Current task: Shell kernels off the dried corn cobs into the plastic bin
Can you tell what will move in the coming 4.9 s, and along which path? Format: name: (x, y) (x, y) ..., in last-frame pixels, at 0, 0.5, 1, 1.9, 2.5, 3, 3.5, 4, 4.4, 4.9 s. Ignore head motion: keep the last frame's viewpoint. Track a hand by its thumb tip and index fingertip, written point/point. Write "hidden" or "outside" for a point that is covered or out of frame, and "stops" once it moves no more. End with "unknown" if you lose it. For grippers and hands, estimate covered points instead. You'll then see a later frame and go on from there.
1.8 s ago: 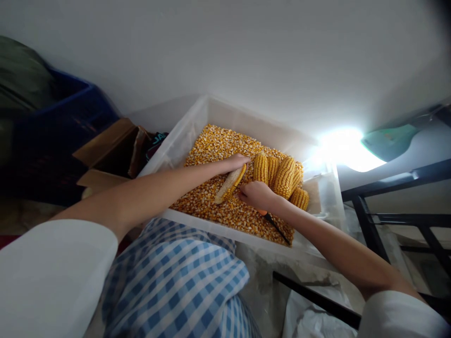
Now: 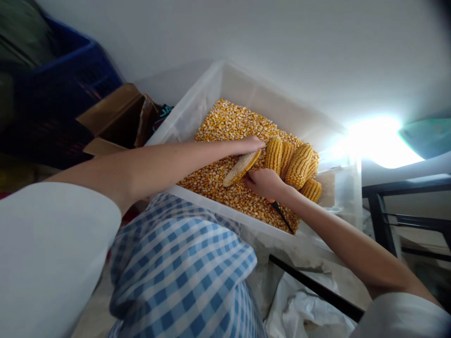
left hand: (266, 146)/(261, 153) (266, 146)/(261, 153) (266, 147)/(260, 153) (266, 146)/(260, 154) (264, 143)/(258, 152) (267, 142)/(258, 153) (282, 152)/(267, 165) unknown
right hand: (245, 181)/(252, 181) (242, 184)/(253, 182) (242, 184)/(252, 182) (247, 180)/(251, 181) (251, 176)/(256, 184) (250, 181)/(256, 186) (254, 186)/(258, 190) (254, 178)/(257, 181) (253, 174)/(254, 178) (251, 173)/(254, 179)

